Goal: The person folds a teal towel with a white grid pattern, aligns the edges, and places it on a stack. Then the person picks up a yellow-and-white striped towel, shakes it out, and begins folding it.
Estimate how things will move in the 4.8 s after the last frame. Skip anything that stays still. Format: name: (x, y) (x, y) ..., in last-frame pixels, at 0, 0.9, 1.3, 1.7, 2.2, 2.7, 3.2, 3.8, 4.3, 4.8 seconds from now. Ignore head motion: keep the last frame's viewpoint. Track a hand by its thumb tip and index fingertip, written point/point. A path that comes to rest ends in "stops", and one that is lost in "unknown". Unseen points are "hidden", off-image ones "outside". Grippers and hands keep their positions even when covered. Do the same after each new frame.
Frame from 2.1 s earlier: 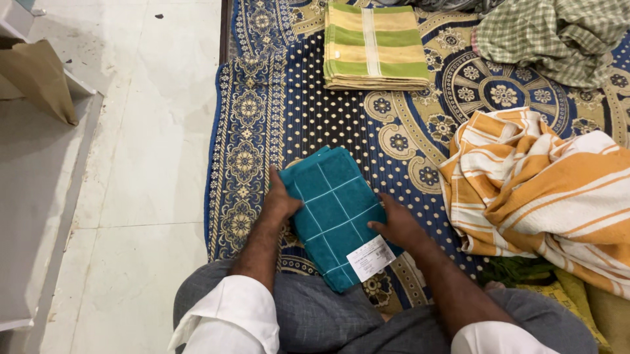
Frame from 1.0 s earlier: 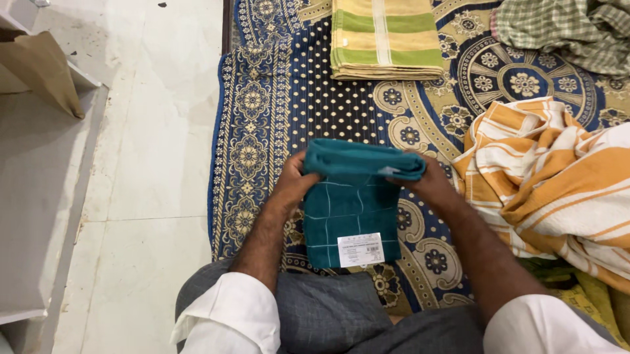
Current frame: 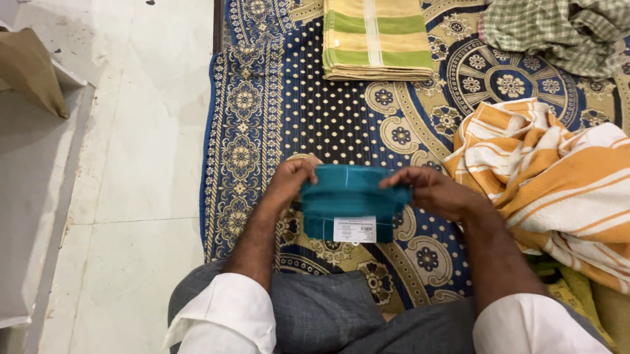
teal towel with white grid: (351, 200) (351, 204) (344, 206) (346, 207) (355, 175) (348, 190) (345, 192) (333, 194) (335, 195) (338, 202)
left hand: (320, 171)/(314, 178) (351, 205)/(344, 171) (344, 212)/(326, 175) (326, 188)/(291, 167) (307, 152)/(293, 128) (346, 199)/(338, 166) (362, 213)/(349, 175) (337, 206)/(334, 164) (356, 206)/(326, 164) (350, 223)/(339, 168)
right hand: (402, 197)/(391, 187) (347, 195)/(350, 170) (349, 207)/(364, 179) (330, 256)/(336, 201) (352, 202)/(365, 182) (358, 198)/(369, 173) (350, 190)/(357, 161) (363, 194)/(382, 189) (357, 186)/(371, 159) (360, 182)/(368, 163)

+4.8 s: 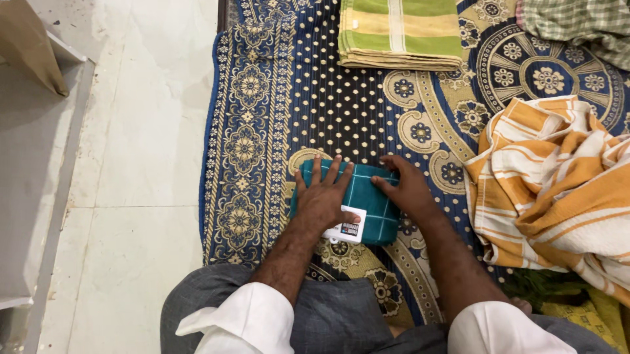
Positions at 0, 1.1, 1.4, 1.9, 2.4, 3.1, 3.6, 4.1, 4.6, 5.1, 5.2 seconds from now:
teal towel with white grid: (348, 201) (348, 205) (347, 205) (342, 210) (351, 230) (362, 208) (376, 178) (532, 3) (555, 36) stops
yellow-and-white striped towel: (577, 200) (577, 200) (577, 200) (577, 200) (577, 200) (577, 200) (577, 200) (577, 200) (577, 200) (617, 206) (616, 198)
left hand: (359, 225)/(349, 164) (359, 230)/(343, 163) (359, 230)/(342, 163) (344, 194)/(336, 159) (328, 204)/(291, 173) (336, 181)/(331, 170) (328, 174)/(322, 161) (362, 222)/(343, 199) (363, 238)/(352, 205) (359, 235)/(351, 209) (359, 232)/(353, 208)
right hand: (372, 180)/(381, 159) (370, 180)/(372, 175) (399, 154)/(395, 164) (345, 202)/(347, 170) (363, 224)/(388, 201) (420, 209)/(376, 192) (385, 192)/(388, 181) (529, 42)/(517, 52) (496, 143)/(498, 135) (551, 234)/(565, 209) (541, 230)/(555, 212)

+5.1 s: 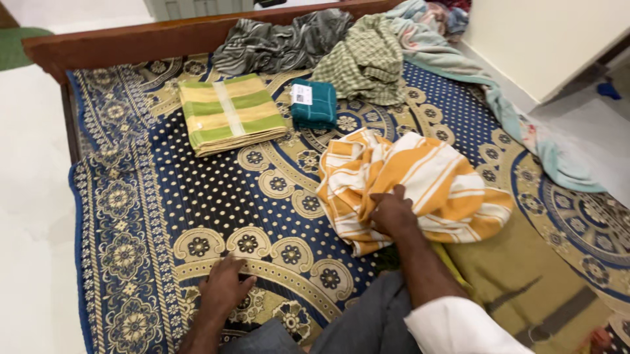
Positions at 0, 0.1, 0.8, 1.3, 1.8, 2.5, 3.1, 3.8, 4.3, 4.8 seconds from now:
yellow-and-white striped towel: (415, 182) (415, 178) (406, 173) (314, 199) (203, 247) (217, 250) (241, 266) (252, 191) (272, 232) (265, 226)
left hand: (255, 280)/(243, 262) (254, 277)/(243, 260) (254, 268)/(249, 252) (225, 251)/(221, 240) (214, 259)/(199, 238) (225, 250)/(205, 246) (280, 283)/(280, 286) (63, 275)/(39, 272) (179, 259)/(168, 251) (262, 275)/(263, 259)
right hand: (372, 214)/(373, 195) (370, 214)/(373, 199) (341, 185)/(343, 180) (256, 296)/(247, 289) (278, 254)/(270, 236) (272, 292)/(249, 267) (274, 235)/(273, 224) (403, 159)/(403, 151) (342, 185)/(341, 187) (273, 267)/(262, 244)

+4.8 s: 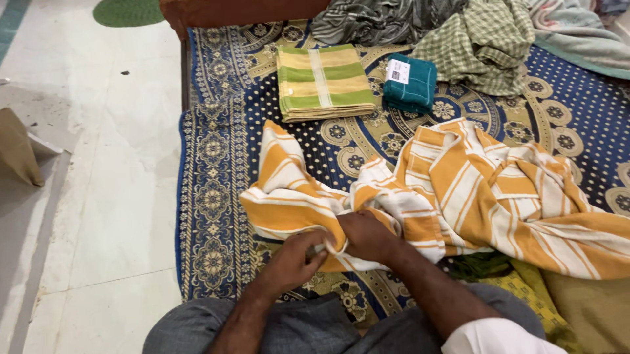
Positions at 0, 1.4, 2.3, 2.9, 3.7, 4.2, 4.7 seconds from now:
yellow-and-white striped towel: (335, 206) (297, 191) (292, 209) (320, 174) (297, 195) (307, 166) (279, 194)
left hand: (327, 254)/(331, 239) (266, 213)/(274, 195) (204, 192)/(201, 188) (228, 195)/(229, 192) (234, 194)/(235, 196) (236, 198)/(236, 201) (325, 255)/(312, 204)
right hand: (335, 248)/(329, 223) (368, 200)/(363, 182) (353, 242)/(354, 226) (383, 219)/(389, 192) (366, 231)/(365, 225) (389, 207)/(394, 197) (333, 244)/(322, 227)

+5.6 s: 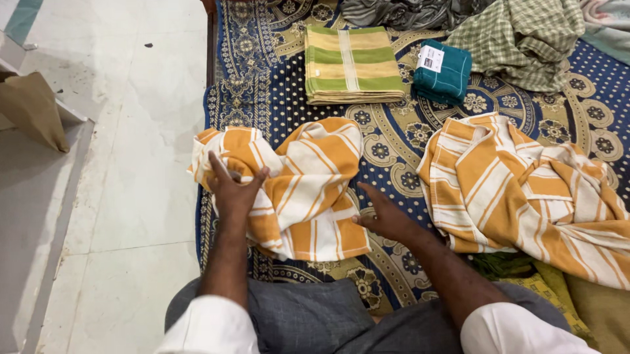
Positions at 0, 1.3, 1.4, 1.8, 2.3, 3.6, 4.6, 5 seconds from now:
yellow-and-white striped towel: (290, 187) (345, 160) (346, 144) (361, 148) (343, 152) (334, 157) (348, 174) (346, 175)
left hand: (267, 172)/(210, 154) (276, 176)/(260, 165) (267, 168)/(256, 160) (342, 217)/(344, 205) (243, 176)/(242, 170) (258, 177)/(256, 182) (308, 197)/(305, 195) (340, 221)/(346, 219)
right hand: (353, 221)/(361, 186) (444, 148)/(440, 144) (448, 149)/(461, 137) (343, 228)/(342, 188) (398, 190)/(396, 178) (388, 202)/(382, 193) (440, 161)/(443, 168) (361, 246)/(353, 206)

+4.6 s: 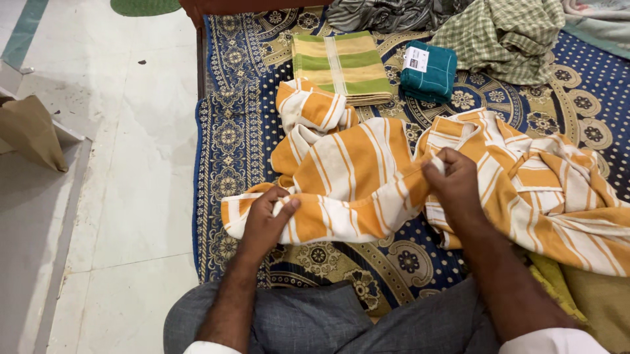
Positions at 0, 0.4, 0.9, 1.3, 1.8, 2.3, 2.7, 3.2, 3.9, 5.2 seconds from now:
yellow-and-white striped towel: (335, 177) (333, 178) (340, 170) (341, 171) (343, 162) (342, 166) (339, 168) (341, 165) (332, 182) (331, 165)
left hand: (296, 201)/(294, 200) (329, 223)/(335, 221) (315, 225)/(306, 214) (275, 199)/(270, 201) (250, 184)/(255, 186) (254, 184)/(256, 188) (283, 194)/(255, 163) (259, 184)/(263, 190) (300, 200)/(295, 201) (296, 194)/(303, 196)
right hand: (424, 159)/(427, 166) (350, 247)/(342, 208) (394, 186)/(398, 184) (424, 165)/(425, 172) (430, 156)/(430, 167) (430, 163)/(428, 177) (383, 188)/(379, 203) (419, 162)/(411, 172) (351, 258)/(352, 228) (383, 185)/(374, 187)

